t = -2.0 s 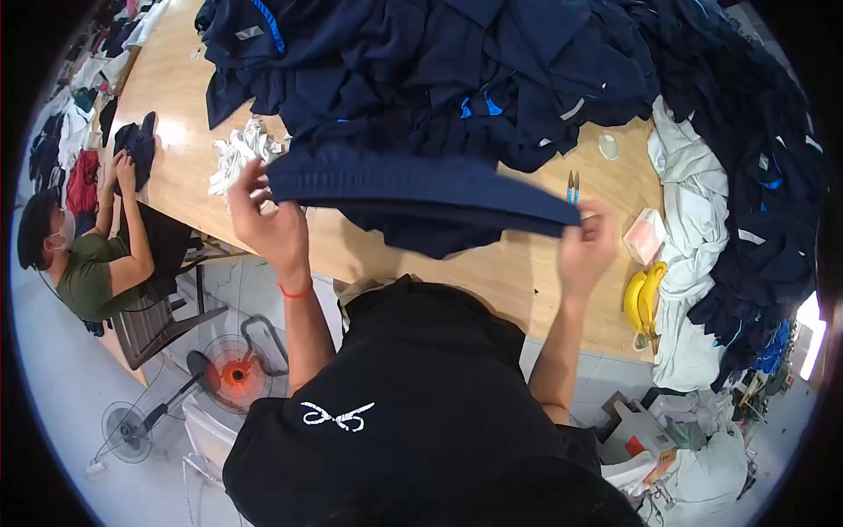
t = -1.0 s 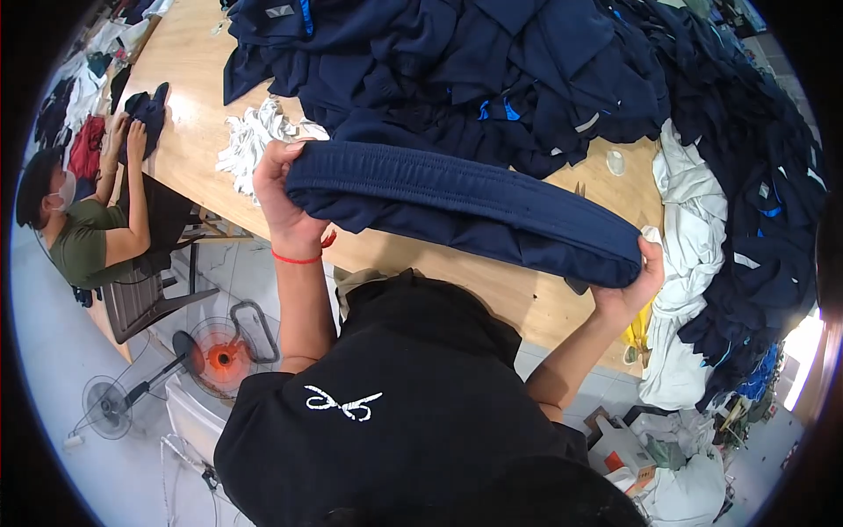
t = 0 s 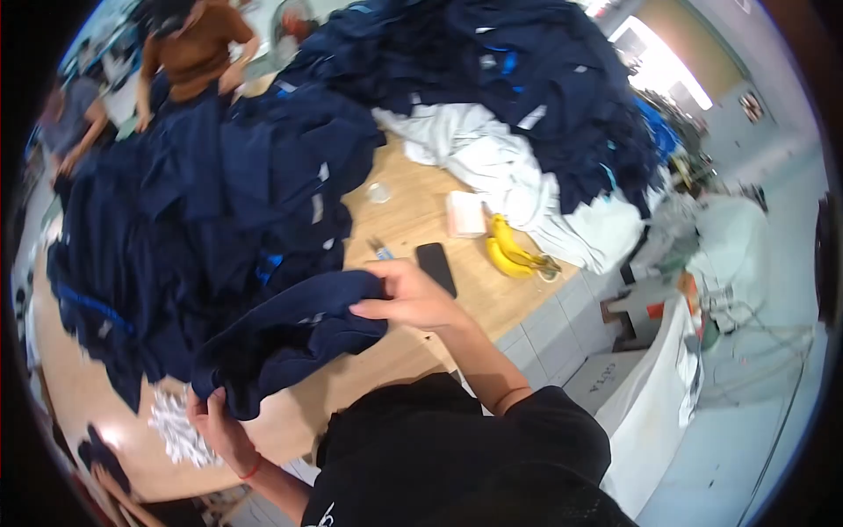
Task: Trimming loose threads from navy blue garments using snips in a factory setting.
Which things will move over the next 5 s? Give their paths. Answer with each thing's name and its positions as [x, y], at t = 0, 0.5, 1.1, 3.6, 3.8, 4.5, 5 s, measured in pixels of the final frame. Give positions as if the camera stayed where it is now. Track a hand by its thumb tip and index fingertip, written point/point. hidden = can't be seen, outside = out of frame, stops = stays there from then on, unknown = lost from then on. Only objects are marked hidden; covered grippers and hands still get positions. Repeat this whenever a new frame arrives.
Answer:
navy blue pants: [287, 336] [318, 354] [737, 480] hidden hidden hidden hidden
navy blue pants: hidden hidden hidden [187, 268] [187, 268] [221, 264] [227, 294]
left hand: [217, 387]/[203, 369] [294, 351]/[296, 319] [323, 292]/[329, 271] unknown
right hand: [362, 306]/[345, 284] [318, 340]/[284, 289] [714, 500]/outside [378, 175]/[363, 139] [407, 254]/[408, 244] [380, 278]/[383, 255] [390, 268]/[387, 250]

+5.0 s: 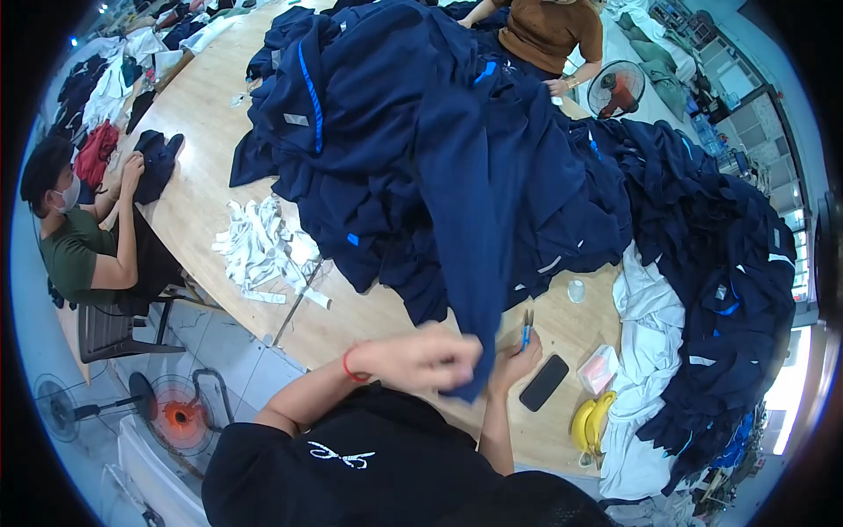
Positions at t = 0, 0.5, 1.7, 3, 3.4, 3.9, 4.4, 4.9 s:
navy blue pants: [468, 270] [447, 342] [443, 325] [420, 350] [447, 330] [440, 329] [428, 325] [436, 322]
blue thread snips: [526, 332] [529, 348] [539, 375] [541, 361] [548, 371] [541, 368] [522, 340] [508, 334]
left hand: [463, 376]/[445, 374] [427, 336]/[418, 319] [410, 281]/[445, 274] [316, 282]/[324, 265] [345, 289]/[357, 254] [395, 311]/[363, 252] [397, 321]/[365, 256] [421, 338]/[388, 264]
right hand: [520, 342]/[533, 330] [533, 350]/[549, 348] [516, 349]/[513, 343] [532, 357]/[525, 354] [548, 357]/[545, 338] [528, 370]/[523, 351] [517, 339]/[526, 333] [439, 345]/[447, 337]

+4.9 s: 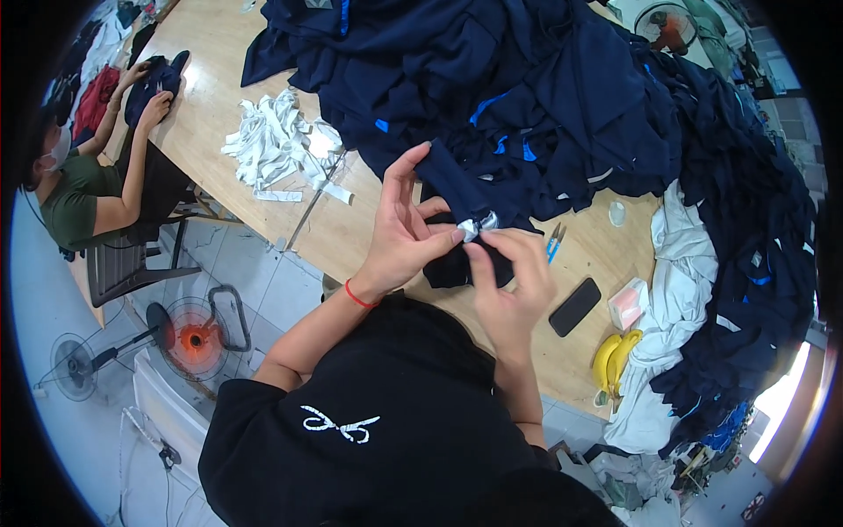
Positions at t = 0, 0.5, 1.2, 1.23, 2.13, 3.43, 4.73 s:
navy blue pants: [477, 217] [470, 221] [460, 232] [460, 232] [483, 244] [480, 233] [469, 229]
white fabric strip: hidden hidden [280, 177] [279, 176] [578, 278] [534, 249] [516, 287]
left hand: [460, 234]/[423, 145] [460, 252]/[443, 162] [315, 186]/[308, 182] [315, 186]/[308, 183] [472, 234]/[477, 208] [478, 228]/[479, 249] [416, 170]/[440, 201]
right hand: [481, 244]/[492, 234] [474, 252]/[487, 245] [509, 251]/[511, 233] [514, 252]/[516, 234] [568, 286]/[571, 268] [529, 251]/[528, 251] [544, 255]/[544, 252]

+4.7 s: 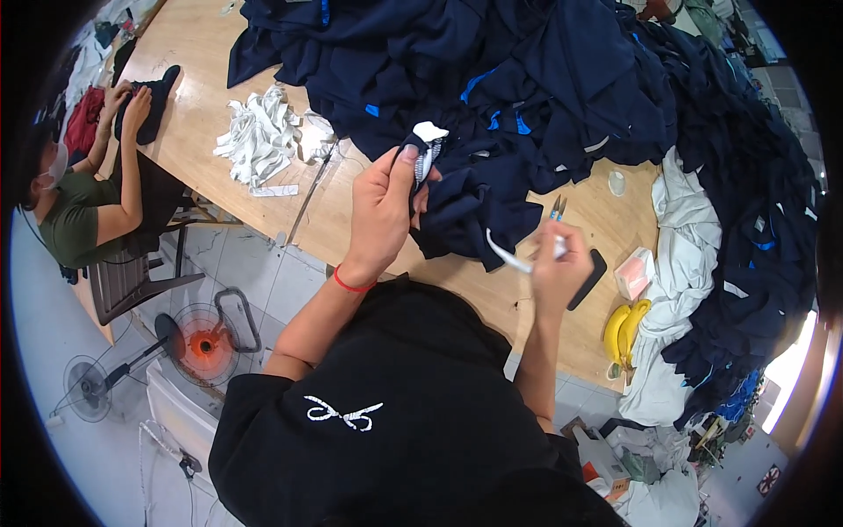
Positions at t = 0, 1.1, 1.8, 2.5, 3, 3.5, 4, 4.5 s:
navy blue pants: [468, 204] [478, 201] [481, 212] [490, 206] [485, 215] [487, 209] [495, 222] [489, 216]
blue thread snips: [556, 215] [556, 215] [556, 215] [556, 215] [556, 215] [562, 228] [580, 244] [561, 258]
white fabric strip: [520, 261] [517, 211] [503, 259] [590, 234] stops
left hand: [408, 149]/[436, 177] [481, 208]/[461, 228] [457, 169]/[457, 200] [492, 210]/[479, 222] [493, 230]/[499, 240] [489, 220]/[488, 229] [484, 206]/[502, 196] [480, 204]/[484, 184]
right hand: [546, 226]/[546, 224] [502, 221]/[505, 223] [511, 252]/[509, 254] [547, 223]/[543, 208] [532, 217]/[517, 220] [558, 234]/[565, 232] [585, 246]/[583, 240] [511, 233]/[531, 206]

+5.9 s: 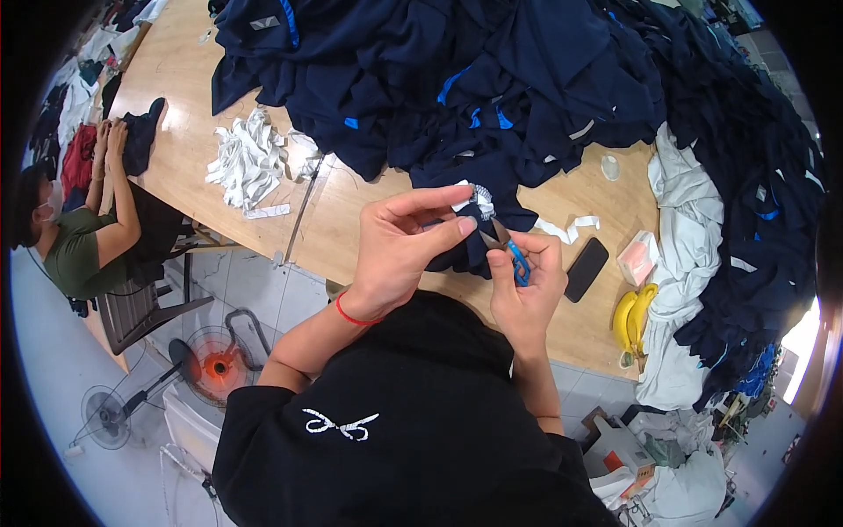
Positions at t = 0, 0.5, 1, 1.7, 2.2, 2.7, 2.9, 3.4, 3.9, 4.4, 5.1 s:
navy blue pants: [474, 211] [473, 215] [462, 217] [482, 219] [471, 241] [446, 235] [458, 242] [457, 228] [449, 225] [453, 226] [458, 235]
blue thread snips: [511, 253] [518, 260] [560, 211] [561, 197] stops
white fabric strip: [566, 231] [566, 231] [566, 231] [575, 232] [489, 181] [487, 205] [489, 224] [487, 244] [464, 236] [474, 252] [457, 261]
left hand: [467, 228]/[466, 188] [466, 241]/[468, 203] [389, 187]/[381, 159] [405, 206]/[431, 207] [480, 195]/[483, 216] [463, 205]/[469, 194] [477, 223]/[468, 224] [484, 249]/[475, 237] [465, 221]/[456, 220] [463, 247]/[471, 243] [389, 169]/[396, 216]
right hand: [486, 249]/[513, 241] [498, 249]/[514, 248] [570, 213]/[570, 211] [568, 215]/[576, 209] [497, 231]/[497, 210] [470, 252]/[472, 239] [493, 232]/[497, 222] [481, 229]/[475, 225] [462, 245]/[493, 188] [488, 251]/[493, 243] [510, 278]/[507, 300]

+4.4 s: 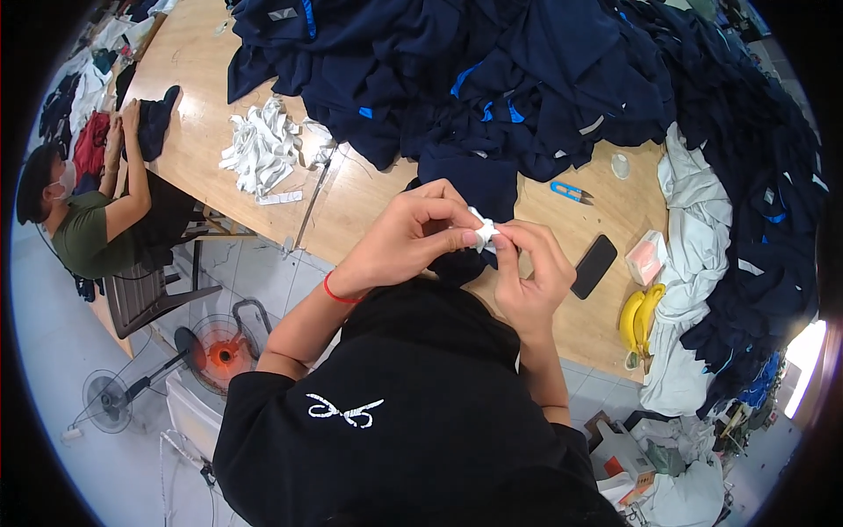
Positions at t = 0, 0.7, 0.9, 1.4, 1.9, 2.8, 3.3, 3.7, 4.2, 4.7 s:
navy blue pants: [465, 211] [470, 219] [471, 220] [462, 213] [468, 196] [467, 189] [465, 190] [464, 193] [470, 192] [458, 214]
white fabric strip: [485, 232] [467, 239] [505, 233] [502, 253] [468, 252] [447, 234] [463, 220] [449, 210] [454, 214] [382, 160]
left hand: [474, 232]/[482, 228] [404, 152]/[409, 198] [452, 165]/[448, 212] [470, 255]/[483, 229] [455, 256]/[440, 251] [447, 250]/[441, 240] [449, 225]/[461, 213] [445, 214]/[453, 212] [440, 208]/[445, 200] [430, 217]/[433, 170]
right hand: [499, 237]/[504, 228] [519, 265]/[516, 289] [584, 221]/[559, 256] [528, 241]/[525, 262] [473, 231]/[471, 230] [455, 226]/[464, 229] [468, 208]/[470, 211] [461, 220]/[495, 173] [485, 215]/[486, 216] [538, 229]/[554, 219]

